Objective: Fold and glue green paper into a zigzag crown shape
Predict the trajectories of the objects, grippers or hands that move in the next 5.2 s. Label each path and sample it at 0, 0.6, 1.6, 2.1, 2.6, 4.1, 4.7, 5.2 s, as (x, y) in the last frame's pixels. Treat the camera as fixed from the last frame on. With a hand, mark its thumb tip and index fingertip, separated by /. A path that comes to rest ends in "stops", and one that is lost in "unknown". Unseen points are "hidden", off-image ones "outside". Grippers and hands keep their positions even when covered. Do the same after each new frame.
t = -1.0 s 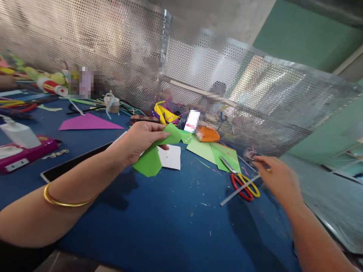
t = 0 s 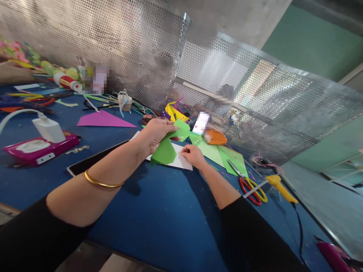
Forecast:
green paper cutout: (168, 145) (179, 164) (189, 192) (190, 192) (191, 190) (191, 193) (192, 191) (192, 195)
left hand: (178, 130)/(181, 127) (195, 152)/(189, 146) (217, 183)/(210, 185) (220, 180)/(211, 184) (216, 176)/(210, 180) (218, 180)/(211, 184) (216, 177)/(210, 182) (216, 181)/(211, 186)
right hand: (179, 151)/(180, 148) (212, 157)/(211, 160) (221, 192)/(213, 188) (224, 189)/(216, 184) (225, 181)/(220, 179) (218, 191)/(210, 193) (226, 176)/(224, 176) (216, 179)/(218, 184)

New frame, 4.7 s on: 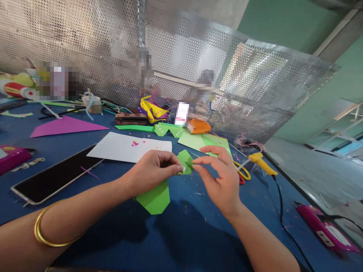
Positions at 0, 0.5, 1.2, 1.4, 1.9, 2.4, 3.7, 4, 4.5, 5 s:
green paper cutout: (160, 187) (161, 191) (161, 193) (162, 193) (160, 188) (159, 193) (157, 195) (158, 194) stops
small clear rhinestone: (184, 169) (186, 173) (192, 167) (191, 167) (188, 166) (187, 165) (184, 165) (184, 167) stops
left hand: (185, 167)/(181, 173) (185, 171)/(182, 177) (184, 175)/(181, 178) (182, 172)/(180, 174) (184, 169)/(185, 167) (185, 171)/(187, 170) (186, 169)/(184, 172) stops
right hand: (195, 165)/(193, 165) (187, 169)/(189, 174) (191, 165)/(193, 170) (191, 165)/(193, 171) (191, 166)/(192, 171) (191, 164)/(192, 169) (188, 167)/(190, 169) (189, 167)/(189, 169) stops

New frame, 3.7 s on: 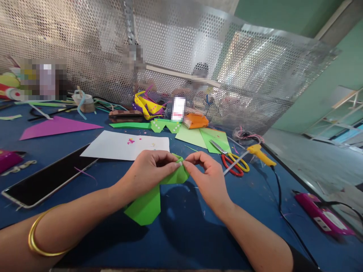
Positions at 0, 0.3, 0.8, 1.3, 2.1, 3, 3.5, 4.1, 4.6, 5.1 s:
left hand: (182, 164)/(181, 168) (182, 166)/(182, 168) (182, 164)/(181, 168) (181, 164)/(180, 169) (180, 166)/(179, 170) (181, 165)/(180, 169) (177, 157)/(176, 162) (181, 161)/(172, 170) (178, 150)/(170, 166) (170, 141)/(163, 161)
right hand: (185, 162)/(186, 164) (185, 162)/(186, 165) (185, 163)/(186, 164) (185, 165)/(185, 165) (185, 166)/(184, 165) (191, 158)/(190, 156) (186, 164)/(186, 175) (183, 173)/(182, 178) stops

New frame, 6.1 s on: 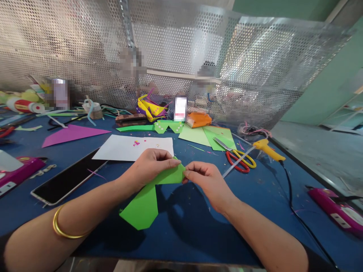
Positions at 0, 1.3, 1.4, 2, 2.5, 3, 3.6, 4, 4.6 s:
green paper cutout: (152, 189) (157, 181) (158, 179) (157, 182) (156, 182) (155, 182) (157, 181) (158, 180) (157, 174)
small clear rhinestone: hidden (180, 156) (181, 155) (179, 156) (179, 157) (178, 157) (179, 156) (180, 156) (178, 147)
left hand: (184, 162)/(173, 169) (172, 142)/(168, 153) (173, 145)/(171, 150) (174, 147)/(166, 152) (171, 144)/(167, 150) (166, 141)/(156, 155) (167, 139)/(154, 158) (168, 139)/(168, 156) (179, 156)/(174, 162)
right hand: (183, 173)/(184, 178) (188, 166)/(189, 173) (189, 165)/(190, 172) (187, 166)/(189, 174) (187, 166)/(188, 175) (186, 166)/(188, 174) (187, 166)/(188, 173) (188, 166)/(189, 173) (212, 144)/(214, 156)

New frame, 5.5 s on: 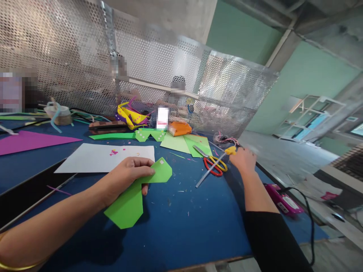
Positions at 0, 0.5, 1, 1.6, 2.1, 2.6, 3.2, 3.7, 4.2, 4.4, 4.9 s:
yellow hot glue gun: (233, 151) (232, 152) (221, 158) (185, 178) stops
small clear rhinestone: (162, 162) (162, 161) (161, 159) (158, 153) stops
left hand: (159, 170)/(159, 176) (161, 174)/(158, 176) (161, 174)/(159, 175) (157, 166)/(158, 167) (157, 165)/(158, 167) (156, 165)/(159, 166) (157, 165)/(155, 171) (157, 166)/(157, 169) (157, 165)/(159, 166) stops

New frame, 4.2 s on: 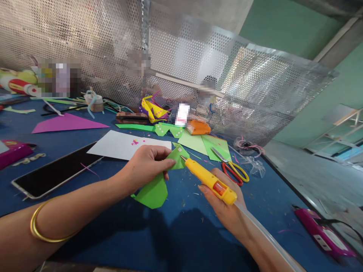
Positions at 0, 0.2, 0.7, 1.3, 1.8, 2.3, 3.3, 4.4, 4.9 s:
green paper cutout: (158, 179) (158, 179) (158, 179) (158, 179) (159, 179) (158, 178) (158, 173) (134, 132) (134, 134)
yellow hot glue gun: (210, 182) (210, 182) (210, 182) (210, 182) (209, 184) (212, 182) (249, 150) (254, 163) (254, 163)
small clear rhinestone: (179, 149) (179, 149) (180, 150) (180, 149) (180, 150) (179, 149) (177, 146) (142, 101) (139, 104)
left hand: (178, 162)/(179, 163) (177, 162)/(178, 163) (178, 162)/(178, 164) (178, 162)/(177, 164) (178, 162)/(178, 166) (177, 161)/(178, 164) (176, 158)/(176, 159) (146, 117)/(145, 115) (143, 120)/(142, 118)
right hand: (201, 184)/(210, 193) (201, 184)/(210, 193) (201, 183)/(210, 193) (200, 184)/(210, 192) (199, 185)/(209, 193) (202, 184)/(210, 191) (240, 156)/(241, 154) (191, 152)/(189, 155) (155, 144)/(157, 140)

